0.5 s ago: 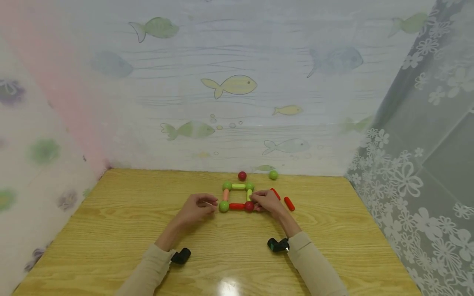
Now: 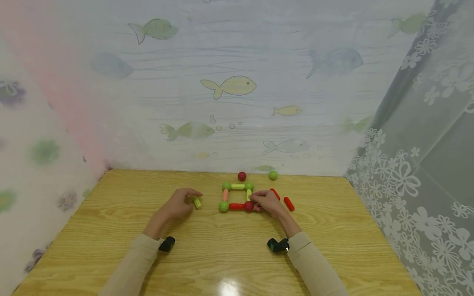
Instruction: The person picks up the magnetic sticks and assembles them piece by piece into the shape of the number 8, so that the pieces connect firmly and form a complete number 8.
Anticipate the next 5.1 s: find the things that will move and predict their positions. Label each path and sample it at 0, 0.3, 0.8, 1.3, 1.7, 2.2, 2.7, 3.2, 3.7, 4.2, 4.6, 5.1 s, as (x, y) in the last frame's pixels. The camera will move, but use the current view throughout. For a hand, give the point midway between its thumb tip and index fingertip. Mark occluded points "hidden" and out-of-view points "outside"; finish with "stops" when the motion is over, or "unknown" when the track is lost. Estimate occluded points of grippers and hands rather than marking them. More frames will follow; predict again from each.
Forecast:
magnetic stick-and-ball assembly: (237, 197) (237, 197) (233, 208) (231, 196) (230, 197) (231, 198) (230, 198) (234, 195) (233, 195) stops
red magnetic ball: (249, 206) (249, 206) (249, 206) (249, 206) (249, 206) (249, 206) (249, 206) (248, 205) (246, 205) (244, 205) (241, 203) (241, 201)
yellow-green magnetic stick: (197, 202) (196, 205) (209, 231) (214, 219) (214, 218) (216, 220) (216, 220) (221, 216) (219, 216) (218, 215) stops
left hand: (195, 200) (196, 207) (207, 231) (212, 218) (212, 216) (213, 217) (214, 218) (218, 212) (218, 212) (217, 210) (214, 207) (215, 207)
right hand: (247, 197) (247, 198) (244, 206) (241, 197) (241, 196) (241, 198) (241, 197) (245, 195) (244, 195) (244, 193) (248, 184) (246, 173)

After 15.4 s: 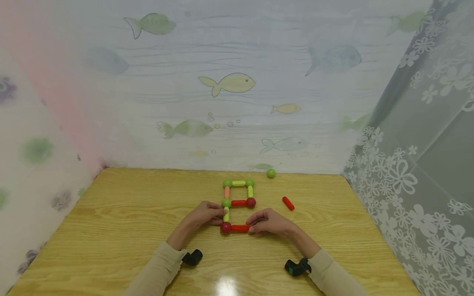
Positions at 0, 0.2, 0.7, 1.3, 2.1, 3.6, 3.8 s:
green magnetic ball: (271, 173) (271, 173) (271, 173) (271, 173) (269, 170) (249, 217) (248, 218)
right hand: (247, 227) (252, 222) (263, 193) (273, 171) (268, 170) (248, 216) (248, 218)

